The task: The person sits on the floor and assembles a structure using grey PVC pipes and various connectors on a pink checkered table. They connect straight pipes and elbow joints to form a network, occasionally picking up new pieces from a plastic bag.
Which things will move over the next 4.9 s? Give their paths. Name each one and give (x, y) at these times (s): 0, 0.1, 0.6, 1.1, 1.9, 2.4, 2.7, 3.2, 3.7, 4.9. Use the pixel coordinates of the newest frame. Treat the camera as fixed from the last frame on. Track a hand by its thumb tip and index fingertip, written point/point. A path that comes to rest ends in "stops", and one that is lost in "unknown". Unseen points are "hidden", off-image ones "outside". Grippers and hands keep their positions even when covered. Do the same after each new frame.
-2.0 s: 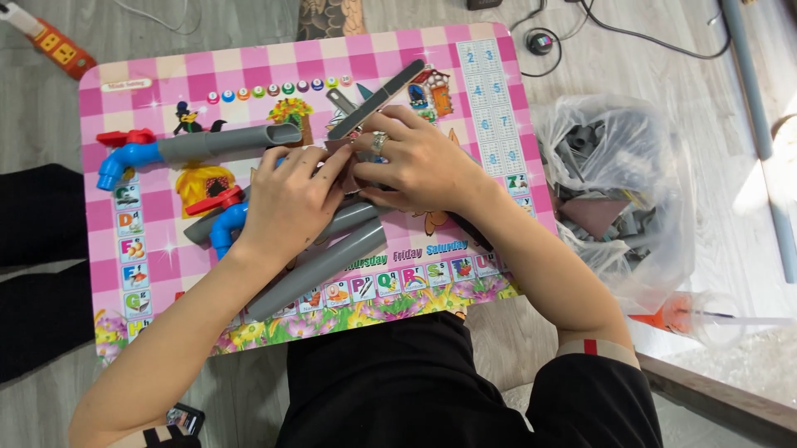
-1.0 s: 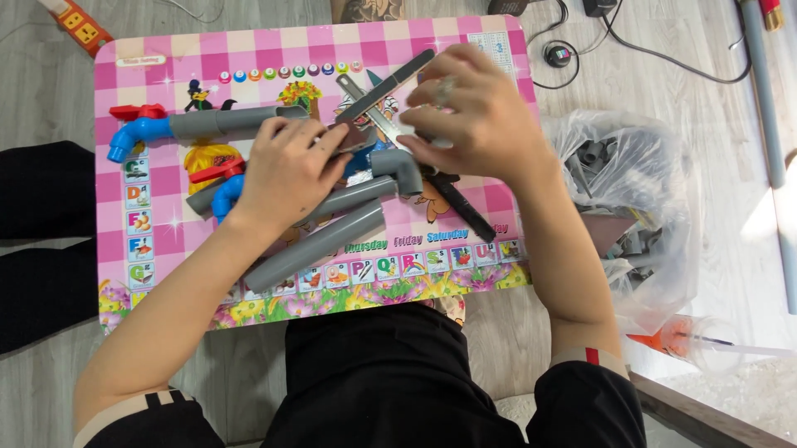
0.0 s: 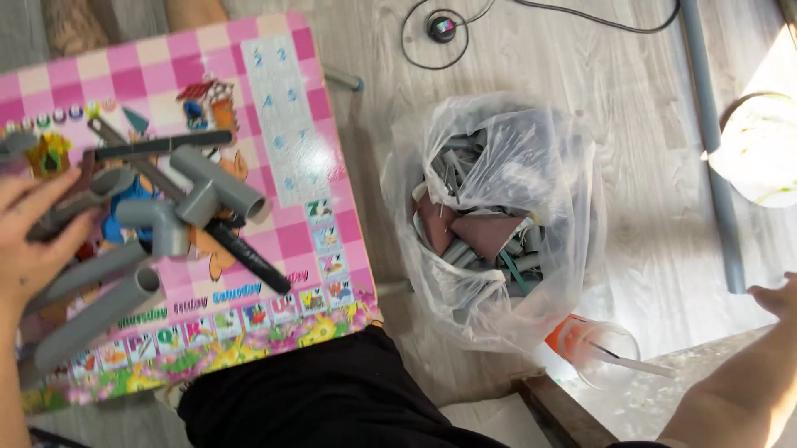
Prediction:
long grey PVC pipe: (710, 137) (710, 137) (609, 140) (557, 69) (434, 169) (432, 155) (423, 186) (419, 183) (360, 212) (360, 212)
brown sandpaper piece: (85, 172) (86, 174) outside outside outside (6, 257) (36, 257) (35, 261) (65, 250) (41, 272)
grey pipe with blue tap and red handle: (56, 214) (65, 215) outside outside outside outside outside outside (17, 315) outside
left hand: (84, 215)/(73, 172) (90, 218)/(74, 176) outside outside (13, 273)/outside (35, 278)/(9, 254) (61, 277)/(36, 253) (58, 285)/(34, 256) (81, 280)/(65, 250) (66, 264)/(48, 251)
right hand: (744, 262)/(781, 243) (721, 264)/(762, 245) (616, 252)/(629, 233) (603, 138)/(606, 112) (453, 255)/(480, 226) (436, 238)/(438, 240) (419, 285)/(433, 295) (399, 264)/(446, 249) (123, 298)/(89, 209) (39, 310)/(37, 264)

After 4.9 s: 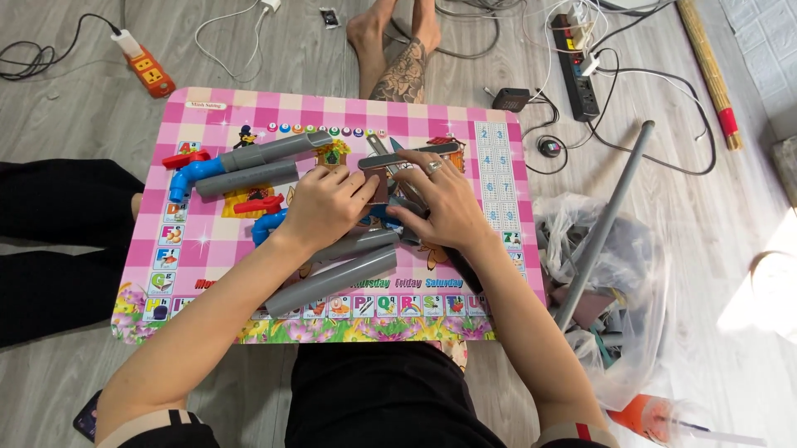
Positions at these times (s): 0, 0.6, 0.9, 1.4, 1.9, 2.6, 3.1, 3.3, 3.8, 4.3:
plastic cup of orange drink with straw: (660, 423) (660, 423) (660, 423) (660, 423) (686, 426) (617, 424) (536, 439) (534, 423) (513, 404) (515, 401)
right hand: (385, 208)/(394, 180) (604, 234)/(604, 228) (721, 393)/(692, 396) (689, 428)/outside (674, 400)/outside (540, 423)/(579, 379) (493, 446)/(487, 425) outside/(487, 417) (504, 447)/(482, 398) outside/(489, 394)

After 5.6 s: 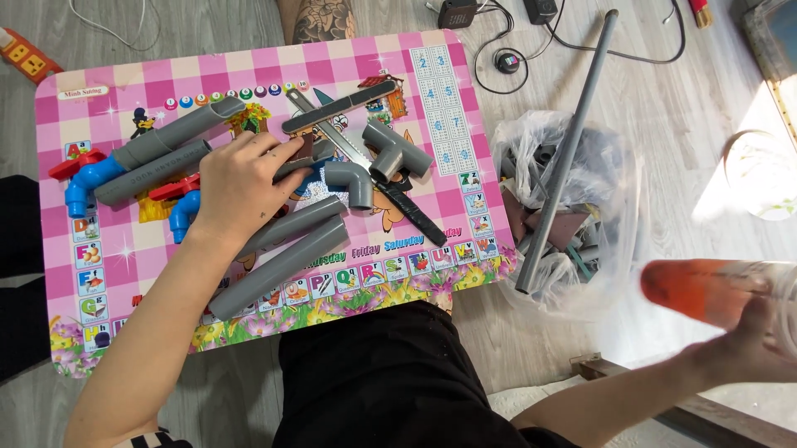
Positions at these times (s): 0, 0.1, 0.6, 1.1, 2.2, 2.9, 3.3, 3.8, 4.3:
plastic cup of orange drink with straw: (729, 295) (742, 302) (653, 344) (646, 340) (590, 349) stops
brown sandpaper piece: (303, 149) (303, 149) (305, 150) (302, 154) (290, 149) (291, 151) (290, 122) (291, 141) (290, 142)
left hand: (298, 170)/(299, 142) (299, 170)/(300, 141) (300, 169)/(299, 141) (300, 170)/(297, 145) (301, 169)/(289, 153) (299, 166)/(287, 122) (289, 143)/(272, 131) (285, 143)/(272, 117) (291, 153)/(275, 130)
right hand: (762, 293)/outside (763, 283)/outside (664, 316)/(692, 368) (622, 322)/(617, 343) (295, 170)/(309, 148) (299, 182)/(307, 158) (292, 154)/(281, 120) (304, 161)/(273, 140) (293, 168)/(274, 142)

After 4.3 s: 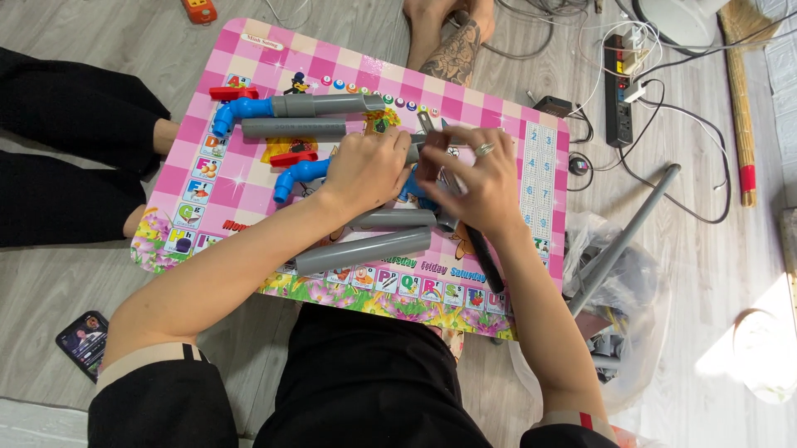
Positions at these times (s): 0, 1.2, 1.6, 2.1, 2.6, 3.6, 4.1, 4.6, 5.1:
brown sandpaper piece: (431, 157) (441, 149) (433, 158) (422, 169) (447, 147) (440, 152) (443, 152) (429, 165) (429, 158)
right hand: (418, 177)/(421, 152) (425, 173)/(433, 147) (417, 176)/(426, 149) (415, 185)/(417, 160) (426, 171)/(436, 144) (423, 176)/(430, 149) (426, 177)/(432, 150) (423, 180)/(426, 157) (421, 184)/(422, 153)

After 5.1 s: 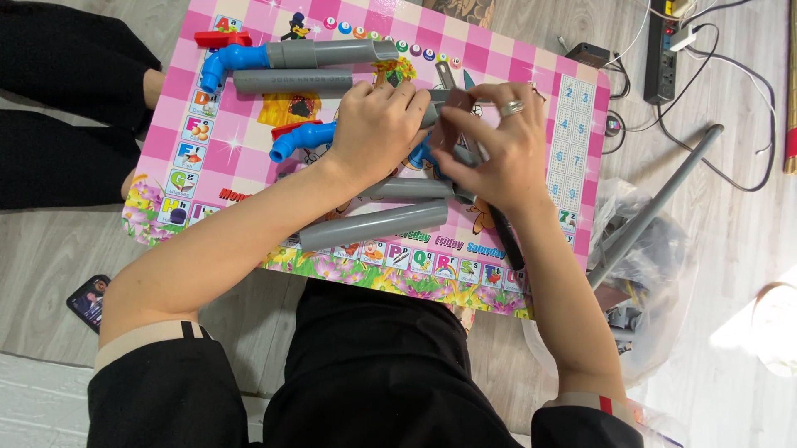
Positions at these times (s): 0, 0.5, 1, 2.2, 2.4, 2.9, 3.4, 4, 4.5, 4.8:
brown sandpaper piece: (450, 121) (445, 128) (464, 109) (470, 113) (485, 103) (451, 123) (469, 105) (479, 105) (463, 112) (474, 106)
grey pipe with blue tap and red handle: (349, 128) (350, 133) (353, 129) (353, 114) (356, 116) (351, 116) (353, 115) (354, 112) (355, 114) (356, 133)
left hand: (418, 117)/(415, 97) (417, 121)/(415, 104) (416, 116)/(416, 97) (430, 99)/(446, 76) (432, 101)/(444, 77) (424, 101)/(440, 73) (424, 107)/(433, 77) (429, 105)/(433, 66) (424, 126)/(415, 103) (426, 142)/(423, 116)
right hand: (438, 151)/(443, 114) (436, 151)/(441, 116) (446, 137)/(455, 102) (451, 140)/(466, 106) (461, 132)/(477, 98) (442, 145)/(451, 111) (447, 135)/(462, 100) (457, 131)/(487, 84) (442, 140)/(465, 85) (448, 129)/(482, 79)

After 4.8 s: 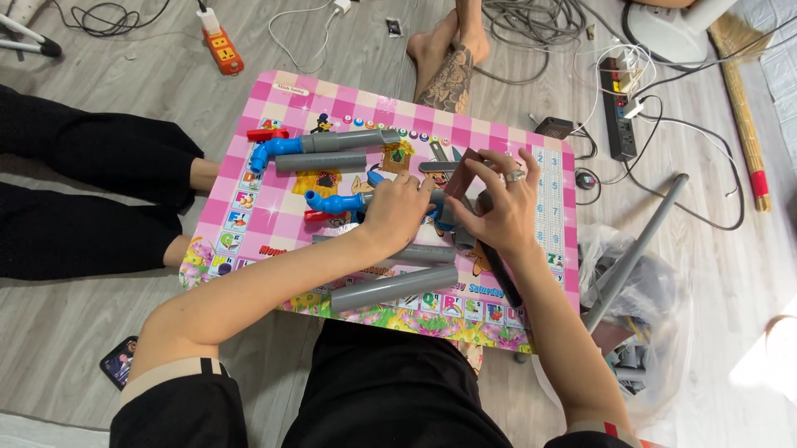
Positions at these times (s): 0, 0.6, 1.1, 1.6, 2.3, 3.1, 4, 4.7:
brown sandpaper piece: (462, 177) (463, 179) (447, 203) (445, 198) (449, 192) (449, 189) (457, 183) (445, 194)
grey pipe with blue tap and red handle: (374, 202) (373, 206) (361, 205) stops
left hand: (430, 205)/(425, 185) (432, 207)/(426, 191) (414, 205)/(413, 185) (416, 203)/(414, 181) stops
right hand: (445, 194)/(465, 159) (448, 199)/(465, 166) (437, 219)/(446, 182) (436, 218)/(443, 183) (440, 212)/(447, 181) (437, 209)/(446, 177) (444, 200)/(457, 173) (435, 213)/(446, 183)

